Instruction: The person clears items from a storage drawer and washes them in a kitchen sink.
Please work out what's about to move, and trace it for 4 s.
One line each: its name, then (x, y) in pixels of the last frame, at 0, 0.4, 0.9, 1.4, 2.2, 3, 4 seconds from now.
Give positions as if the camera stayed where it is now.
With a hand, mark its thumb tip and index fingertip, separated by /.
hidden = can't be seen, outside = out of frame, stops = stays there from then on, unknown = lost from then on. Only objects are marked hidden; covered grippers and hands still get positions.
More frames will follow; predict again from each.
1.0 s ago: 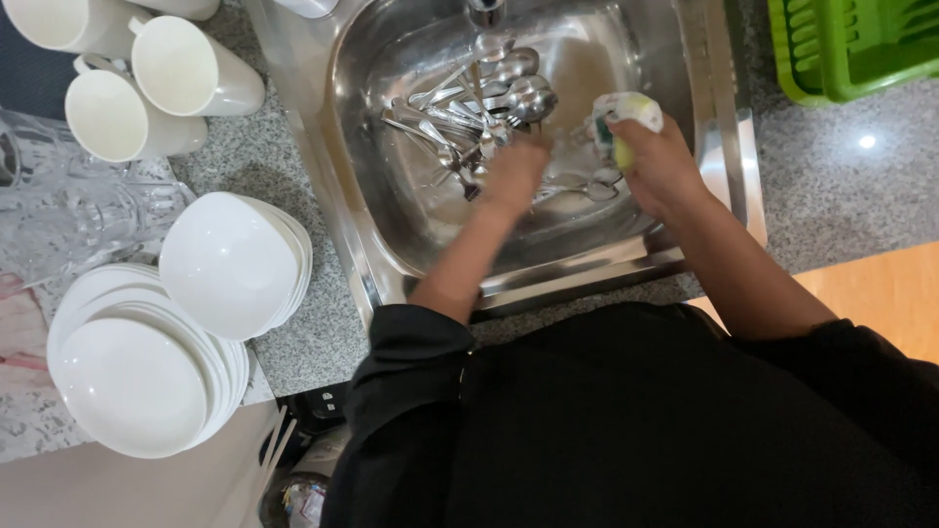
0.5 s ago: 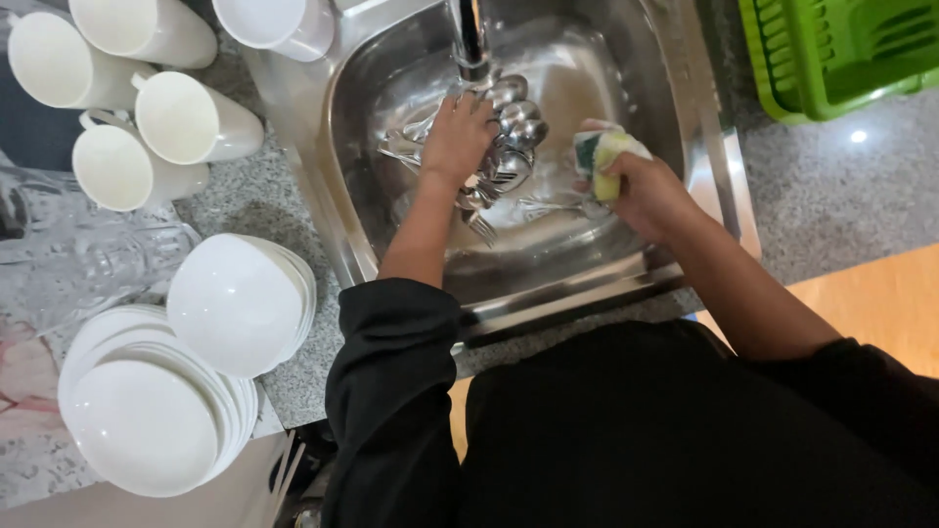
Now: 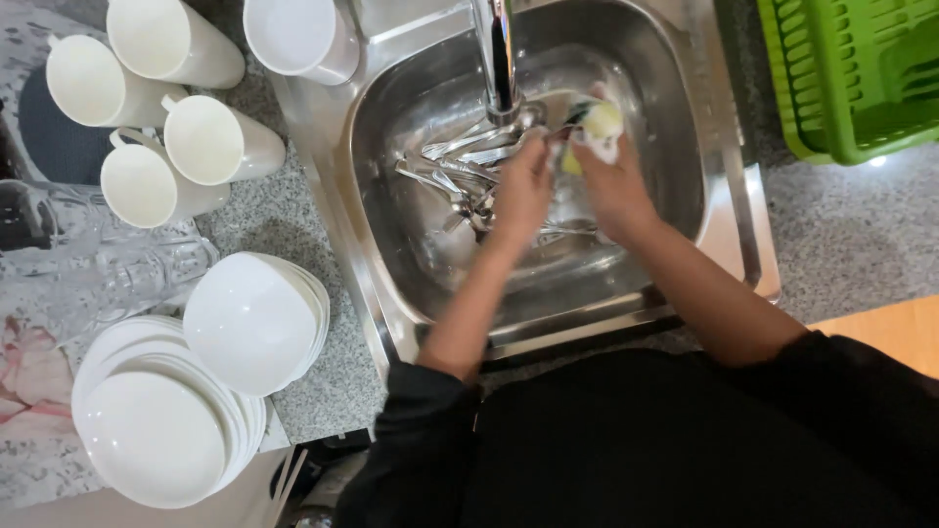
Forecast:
yellow and green sponge: (591, 129) (587, 136) (552, 158) (590, 145) (565, 207) (666, 194) (606, 177)
metal spoon: (549, 138) (553, 178) (551, 186) (550, 194) (531, 205) (596, 223) (582, 240)
left hand: (554, 152)/(561, 141) (550, 185)/(567, 191) (565, 208)/(564, 193) (551, 217)/(563, 221) (545, 208)/(545, 191) (573, 224)/(589, 221) (511, 199)/(521, 185)
right hand: (574, 146)/(592, 117) (563, 138)/(573, 128) (541, 163)/(547, 146) (581, 126)/(601, 138) (549, 229)/(544, 199) (662, 195)/(667, 178) (612, 162)/(602, 167)

